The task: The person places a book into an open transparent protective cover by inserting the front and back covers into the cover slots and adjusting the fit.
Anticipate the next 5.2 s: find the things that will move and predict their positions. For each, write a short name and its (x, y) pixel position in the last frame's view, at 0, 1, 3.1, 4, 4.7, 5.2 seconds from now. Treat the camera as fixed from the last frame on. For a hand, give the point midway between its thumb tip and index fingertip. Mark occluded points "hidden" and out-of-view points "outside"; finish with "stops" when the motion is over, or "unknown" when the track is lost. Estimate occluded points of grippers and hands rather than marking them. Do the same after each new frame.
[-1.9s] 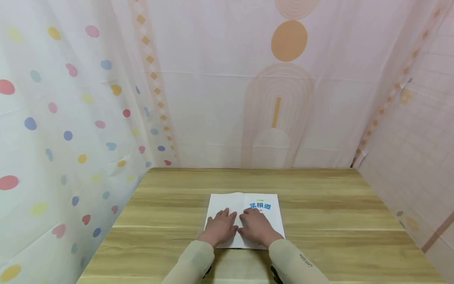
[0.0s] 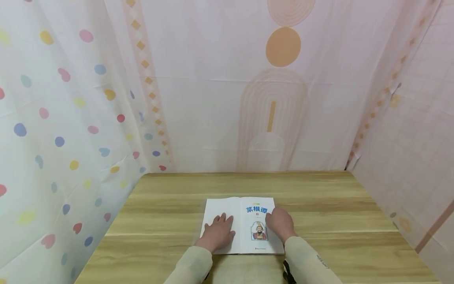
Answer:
right hand: (260, 216) (269, 209) (266, 209) (263, 208) (262, 206) (257, 202)

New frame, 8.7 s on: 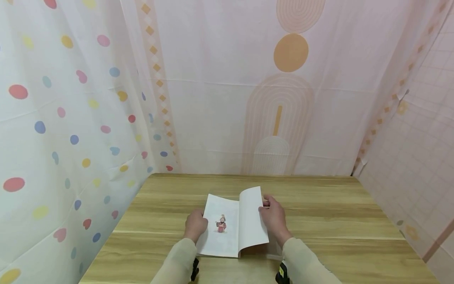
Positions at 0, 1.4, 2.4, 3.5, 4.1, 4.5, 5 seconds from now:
white paperback book: (238, 225) (237, 225) (234, 225) (231, 225) stops
transparent book cover: (264, 249) (264, 249) (264, 249) (264, 249) (264, 249) (264, 249) (266, 221)
left hand: (194, 219) (222, 208) (234, 214) (234, 216) (231, 218) (232, 219) (234, 221)
right hand: (251, 201) (246, 202) (245, 208) (241, 211) (244, 210) (248, 214) (247, 218)

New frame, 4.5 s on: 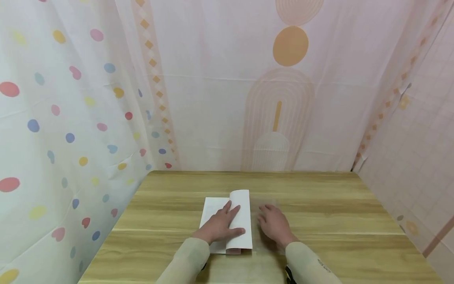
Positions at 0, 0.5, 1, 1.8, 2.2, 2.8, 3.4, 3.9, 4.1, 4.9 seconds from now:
left hand: (232, 217) (234, 219) (235, 221) (237, 223) (239, 222) (240, 221) (241, 217) (234, 215) stops

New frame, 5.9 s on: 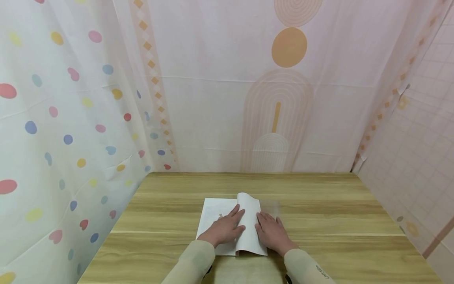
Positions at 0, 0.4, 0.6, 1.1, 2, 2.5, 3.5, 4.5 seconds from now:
left hand: (234, 217) (233, 217) (233, 218) (235, 218) (233, 219) (235, 220) (235, 221) (241, 226)

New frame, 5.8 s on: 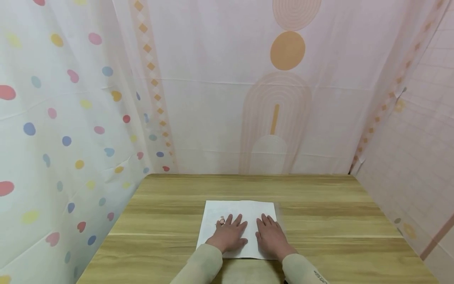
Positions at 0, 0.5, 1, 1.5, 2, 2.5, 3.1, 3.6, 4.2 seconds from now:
left hand: (236, 230) (236, 229) (236, 229) (236, 228) (235, 224) (235, 223) (235, 223) (235, 221) (233, 217)
right hand: (246, 225) (246, 224) (250, 222) (256, 218) (262, 215) (265, 215) (266, 210) (270, 206) (266, 202)

